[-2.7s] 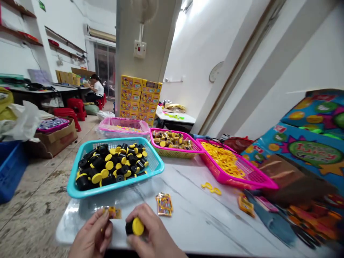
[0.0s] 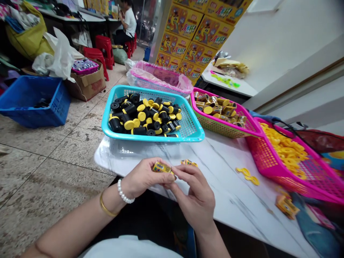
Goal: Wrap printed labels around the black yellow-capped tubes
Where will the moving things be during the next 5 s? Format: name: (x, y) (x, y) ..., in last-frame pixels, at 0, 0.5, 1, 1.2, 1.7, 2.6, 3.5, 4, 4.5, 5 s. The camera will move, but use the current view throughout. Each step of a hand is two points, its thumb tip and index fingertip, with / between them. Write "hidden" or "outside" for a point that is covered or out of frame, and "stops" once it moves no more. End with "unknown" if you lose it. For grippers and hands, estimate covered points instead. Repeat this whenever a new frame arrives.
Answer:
black tube with yellow cap: hidden hidden hidden hidden hidden hidden (207, 164) (179, 183) (165, 190) (167, 181)
left hand: (177, 176)/(171, 170) (175, 172)/(168, 167) (174, 166)/(166, 168) (175, 172)/(168, 169) (170, 158)/(159, 170) (173, 172)/(169, 174) (194, 169)/(193, 166) (173, 188)/(179, 168) (157, 192)/(176, 177) (165, 182)/(175, 171)
right hand: (172, 179)/(173, 169) (170, 178)/(173, 168) (168, 175)/(172, 166) (167, 173)/(167, 167) (170, 175)/(170, 170) (182, 125)/(179, 124) (213, 160)/(216, 161) (186, 187)/(182, 179) (162, 196)/(159, 185) (172, 176)/(170, 175)

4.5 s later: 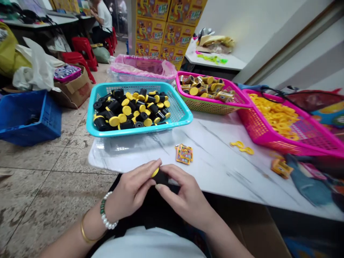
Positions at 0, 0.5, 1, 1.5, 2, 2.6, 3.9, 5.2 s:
black tube with yellow cap: (160, 176) (161, 168) (162, 155) (162, 150) (162, 150) (162, 150) (162, 150) (161, 156)
yellow printed sleeve label: hidden hidden hidden (184, 152) (153, 177) (149, 183) (140, 170) (144, 160)
left hand: (151, 180)/(164, 162) (159, 169)/(166, 157) (162, 160)/(163, 155) (161, 156)/(158, 148) (152, 177)/(153, 182) (145, 174)/(147, 171) (136, 169)/(139, 175) (141, 154)/(141, 162)
right hand: (157, 183)/(153, 173) (164, 162)/(163, 162) (165, 162)/(169, 150) (191, 153)/(189, 156) (159, 175)/(159, 166) (154, 173)/(155, 188) (144, 173)/(143, 177) (157, 155)/(158, 150)

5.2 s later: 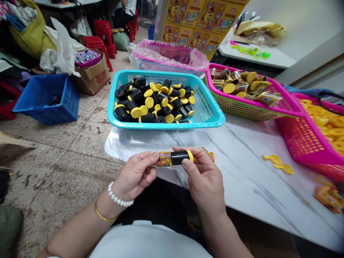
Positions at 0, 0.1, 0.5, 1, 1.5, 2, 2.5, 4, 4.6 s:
black tube with yellow cap: (182, 158) (180, 158) (179, 163) (181, 161) (178, 159) (176, 159) (191, 149) (203, 154) (212, 146)
yellow printed sleeve label: (163, 159) (163, 158) (165, 160) (170, 157) (173, 155) (174, 157) (189, 147) (203, 150) (214, 142)
left hand: (162, 153)/(159, 160) (162, 152)/(159, 159) (164, 156)/(163, 158) (163, 156)/(160, 150) (183, 163)/(177, 149) (184, 162)/(181, 153) (204, 145)/(190, 149) (214, 136)/(199, 150) (212, 133)/(204, 152)
right hand: (181, 158)/(180, 150) (179, 160)/(182, 153) (175, 165)/(182, 158) (174, 165)/(180, 157) (182, 168)/(182, 155) (182, 167)/(186, 154) (199, 157)/(203, 146) (209, 155)/(203, 148) (217, 155)/(217, 147)

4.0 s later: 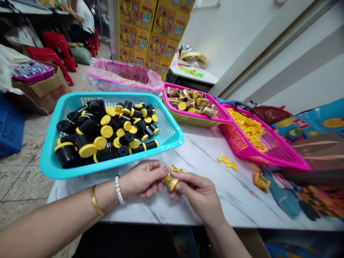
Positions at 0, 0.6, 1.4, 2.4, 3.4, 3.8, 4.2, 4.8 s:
black tube with yellow cap: (170, 181) (178, 171) hidden hidden hidden hidden hidden hidden
yellow printed sleeve label: (169, 179) (177, 169) hidden hidden hidden hidden hidden hidden
black tube with yellow cap: hidden hidden hidden (160, 121) (197, 174) stops
yellow printed sleeve label: hidden hidden hidden hidden (178, 179) (178, 180) (185, 196) (165, 201)
left hand: (175, 166)/(167, 178) (173, 162)/(171, 178) (183, 177)/(172, 184) (160, 198)/(157, 195) (173, 176)/(173, 177) (171, 174)/(172, 177) (178, 208)/(182, 206) (161, 212)/(164, 207)
right hand: (175, 184)/(169, 176) (182, 183)/(180, 176) (226, 115)/(223, 110) (165, 128)/(159, 117) (219, 200)/(211, 197) (206, 199)/(199, 192) (193, 198)/(186, 205) (172, 196)/(167, 208)

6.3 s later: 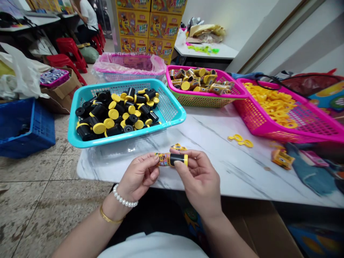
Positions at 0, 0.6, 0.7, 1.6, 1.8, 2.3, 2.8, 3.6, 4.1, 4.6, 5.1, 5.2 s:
black tube with yellow cap: (178, 160) (167, 166) (165, 165) (169, 163) (167, 160) (224, 78) hidden hidden hidden hidden hidden hidden
yellow printed sleeve label: (163, 159) (159, 163) (162, 165) (167, 161) (166, 160) (222, 78) hidden hidden hidden hidden hidden hidden
black tube with yellow cap: hidden hidden hidden hidden hidden hidden hidden (214, 132) (205, 149) stops
yellow printed sleeve label: hidden hidden hidden hidden hidden hidden hidden (180, 155) (172, 163) (163, 168) (156, 167) (154, 167)
left hand: (162, 156)/(158, 159) (170, 163)/(167, 164) (174, 167)/(170, 163) (171, 150)/(166, 156) (167, 150)/(166, 159) (170, 154)/(171, 156) (172, 159)/(169, 158) (177, 154)/(177, 159) (165, 174)/(173, 167) (154, 175)/(158, 171) (157, 166)/(153, 169) (156, 164)/(153, 168)
right hand: (176, 161)/(179, 155) (171, 172)/(169, 158) (173, 172)/(171, 158) (171, 168)/(168, 152) (171, 164)/(171, 160) (220, 85)/(221, 78) (148, 111)/(151, 112) (211, 131)/(215, 124) (179, 164)/(176, 174) (169, 163)/(169, 179) (169, 164)/(166, 164) (187, 152)/(189, 141)

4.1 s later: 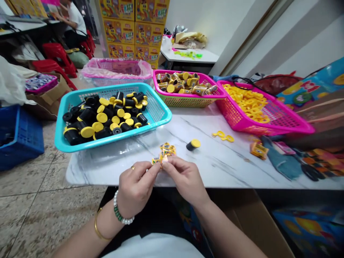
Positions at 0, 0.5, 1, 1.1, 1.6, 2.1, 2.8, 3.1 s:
black tube with yellow cap: (193, 145) (193, 145) (193, 145) (193, 145) (173, 156) (161, 158) (162, 163) (150, 163)
yellow printed sleeve label: (159, 161) (150, 165) (145, 165) (142, 165) (149, 159) (148, 157) (155, 163) (146, 163)
left hand: (153, 171)/(159, 164) (141, 172)/(144, 169) (144, 164)/(142, 167) (143, 162)/(142, 167) (148, 156)/(142, 160) (147, 153)/(142, 157) (141, 154)/(142, 151) (151, 164)/(149, 160)
right hand: (165, 161)/(163, 170) (156, 161)/(157, 176) (156, 161)/(154, 162) (173, 149)/(175, 140) (181, 157)/(174, 147) (165, 161)/(163, 150) (161, 168)/(162, 155) (155, 172)/(155, 156)

